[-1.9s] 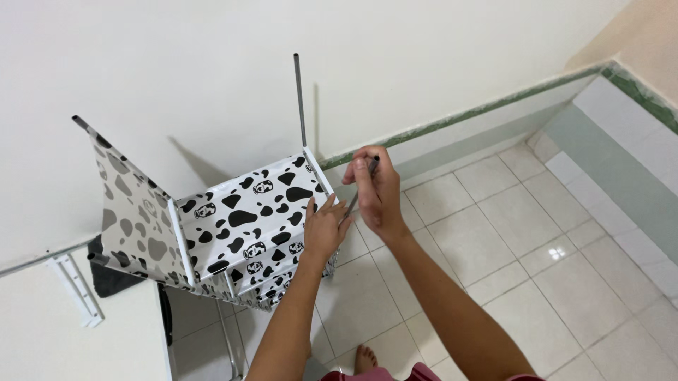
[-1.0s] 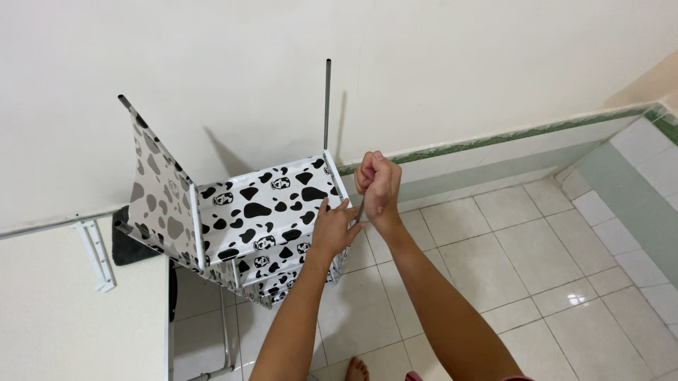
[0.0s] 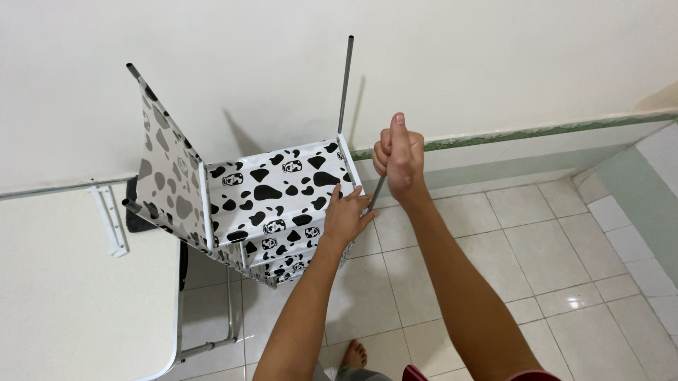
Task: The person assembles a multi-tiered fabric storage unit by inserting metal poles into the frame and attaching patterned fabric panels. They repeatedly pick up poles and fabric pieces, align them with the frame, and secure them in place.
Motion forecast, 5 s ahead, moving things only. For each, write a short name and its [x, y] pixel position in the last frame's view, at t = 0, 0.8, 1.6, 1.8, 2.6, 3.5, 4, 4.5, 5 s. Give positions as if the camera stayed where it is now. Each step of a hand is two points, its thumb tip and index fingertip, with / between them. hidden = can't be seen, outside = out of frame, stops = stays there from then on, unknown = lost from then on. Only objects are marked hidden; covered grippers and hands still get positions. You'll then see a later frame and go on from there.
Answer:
gray metal pole: [380, 185] [398, 147] [388, 181] [401, 151] [390, 157] [401, 171] stops
left hand: [376, 215]/[370, 205] [367, 219]/[373, 204] [369, 218]/[373, 205] [368, 219]/[373, 204] [370, 214]/[370, 200] [210, 360]/[206, 370] outside outside outside
right hand: [404, 114]/[401, 155] [385, 126]/[394, 156] [385, 127]/[394, 151] [380, 139]/[391, 152] [368, 138]/[390, 158] [304, 327]/[307, 327] [150, 368]/[159, 365] outside/[15, 354] outside

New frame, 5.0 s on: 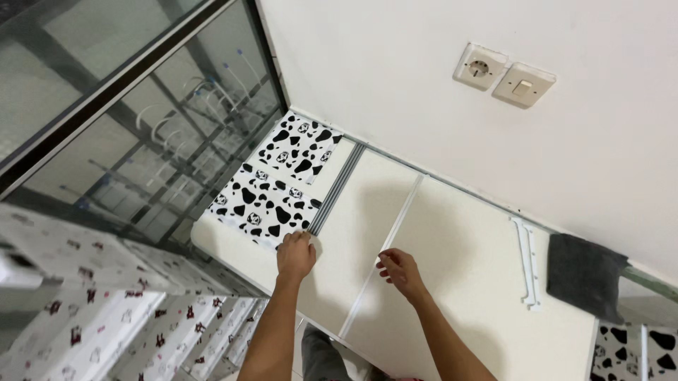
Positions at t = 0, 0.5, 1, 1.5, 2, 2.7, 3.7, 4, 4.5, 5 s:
cow-print fabric panel: [300, 147] [290, 153] [316, 161] outside outside outside outside outside outside outside
left hand: [311, 246]/[307, 236] [319, 213]/[308, 197] [327, 187]/[327, 182] outside outside outside outside outside outside outside
right hand: [383, 253]/[379, 255] [373, 252]/[368, 255] [395, 260]/[389, 262] outside outside outside outside outside outside outside

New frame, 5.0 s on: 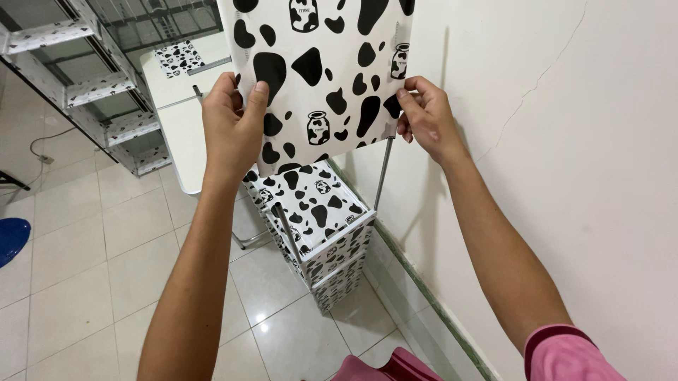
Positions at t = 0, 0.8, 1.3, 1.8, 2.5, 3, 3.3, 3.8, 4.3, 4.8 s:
cow-print fabric panel: [320, 72] [322, 63] [322, 74] [312, 81] [304, 84] [326, 85] [334, 98] [337, 160] [347, 195] [349, 200]
left hand: [263, 82]/[262, 87] [267, 73]/[264, 80] [266, 90]/[258, 116] [251, 93]/[260, 114] [244, 101]/[245, 132] [279, 174]/[271, 182] [282, 195]/[272, 197] [297, 232]/[291, 236] [312, 253]/[304, 256] [313, 255]/[305, 259]
right hand: [400, 90]/[394, 96] [395, 109]/[393, 106] [388, 125]/[388, 113] [384, 123]/[385, 122] [385, 124]/[385, 123] [384, 130]/[382, 135] [383, 138]/[380, 144] [382, 172]/[382, 179] [386, 199]/[389, 202] [385, 204]/[386, 205]

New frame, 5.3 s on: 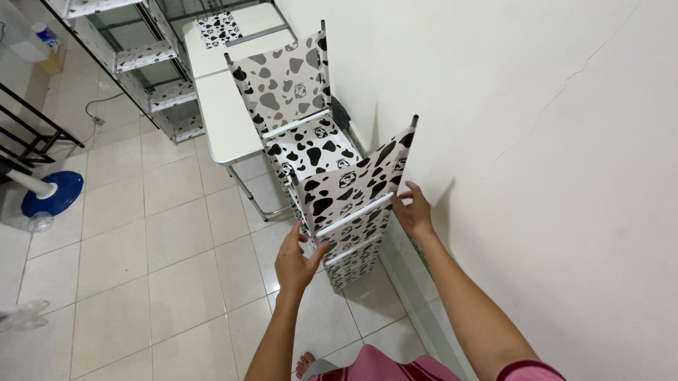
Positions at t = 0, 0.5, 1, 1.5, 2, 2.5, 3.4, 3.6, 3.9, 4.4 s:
white plastic bracket: hidden hidden [307, 89] [307, 89] [307, 89] [307, 89] [307, 89] [307, 89] [303, 91] [290, 92]
left hand: [327, 246]/[300, 225] [244, 303]/[243, 308] [167, 181]/[171, 184] [139, 104]/[141, 103] [129, 46]/[131, 47] [161, 16]/[166, 17] [241, 44]/[247, 48] [257, 62]/[263, 66] [265, 87]/[270, 91] [266, 94]/[268, 99]
right hand: [393, 199]/[403, 186] [332, 288]/[332, 292] [219, 163]/[218, 168] [183, 91]/[191, 93] [181, 43]/[189, 47] [207, 27]/[213, 33] [258, 82]/[262, 91] [269, 103]/[272, 111] [282, 108]/[288, 114] [271, 106]/[277, 112]

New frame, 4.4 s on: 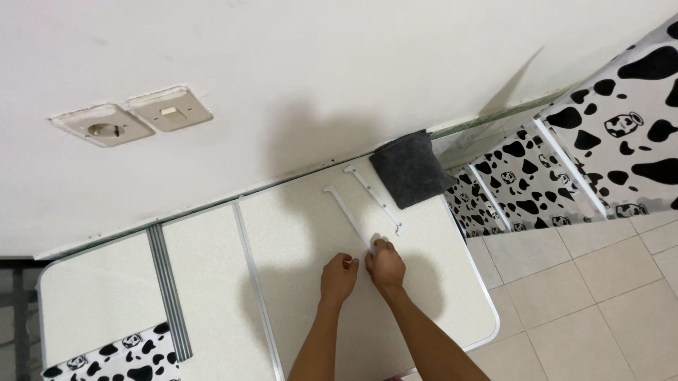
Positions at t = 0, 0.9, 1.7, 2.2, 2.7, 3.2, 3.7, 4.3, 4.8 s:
white plastic bracket: [353, 221] [114, 353] [104, 377] [134, 323] [139, 307] [159, 305] [160, 314] [141, 334] outside
gray metal pole: hidden hidden [195, 283] [167, 337] [198, 372] [216, 364] [231, 346] [216, 359] [168, 360]
left hand: [356, 259]/[350, 259] [144, 364]/[146, 355] outside [148, 353]/[147, 336] [155, 339]/[148, 323] [168, 344]/[163, 327] [162, 353]/[156, 338] [151, 364]/[151, 352] outside
right hand: [369, 255]/[378, 245] [183, 341]/[189, 336] [205, 315]/[220, 313] [229, 367]/[220, 350] outside/[256, 366] [286, 365]/[269, 347] [297, 366]/[262, 350] [265, 376]/[257, 361] [189, 322]/[204, 323]

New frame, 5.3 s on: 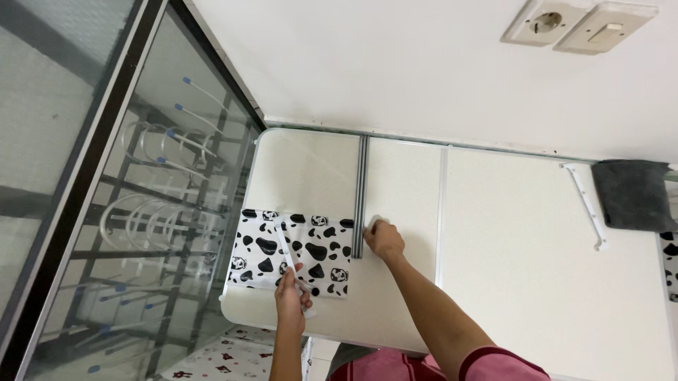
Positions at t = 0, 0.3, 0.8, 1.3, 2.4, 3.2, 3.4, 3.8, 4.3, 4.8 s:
white plastic bracket: [288, 260] [289, 258] [301, 244] [338, 219] [408, 202] [413, 219] [429, 220] [558, 245] outside outside
gray metal pole: [304, 287] [303, 289] [356, 266] [397, 276] [493, 283] [517, 244] [526, 243] outside outside hidden
gray metal pole: hidden [363, 198] [395, 198] [439, 220] [513, 246] [542, 215] [529, 204] [668, 219] outside hidden
left hand: [288, 270]/[302, 267] [288, 267]/[302, 265] [303, 255]/[308, 247] [344, 229]/[335, 218] [411, 221]/[404, 201] [421, 219]/[413, 194] [430, 213]/[436, 202] [549, 238]/[555, 222] outside outside
right hand: [362, 229]/[374, 235] [360, 232]/[374, 234] [402, 238]/[407, 240] [507, 261]/[489, 240] [593, 288]/[561, 254] [621, 241]/[612, 214] [599, 265]/[598, 241] [563, 303]/[594, 261] outside outside

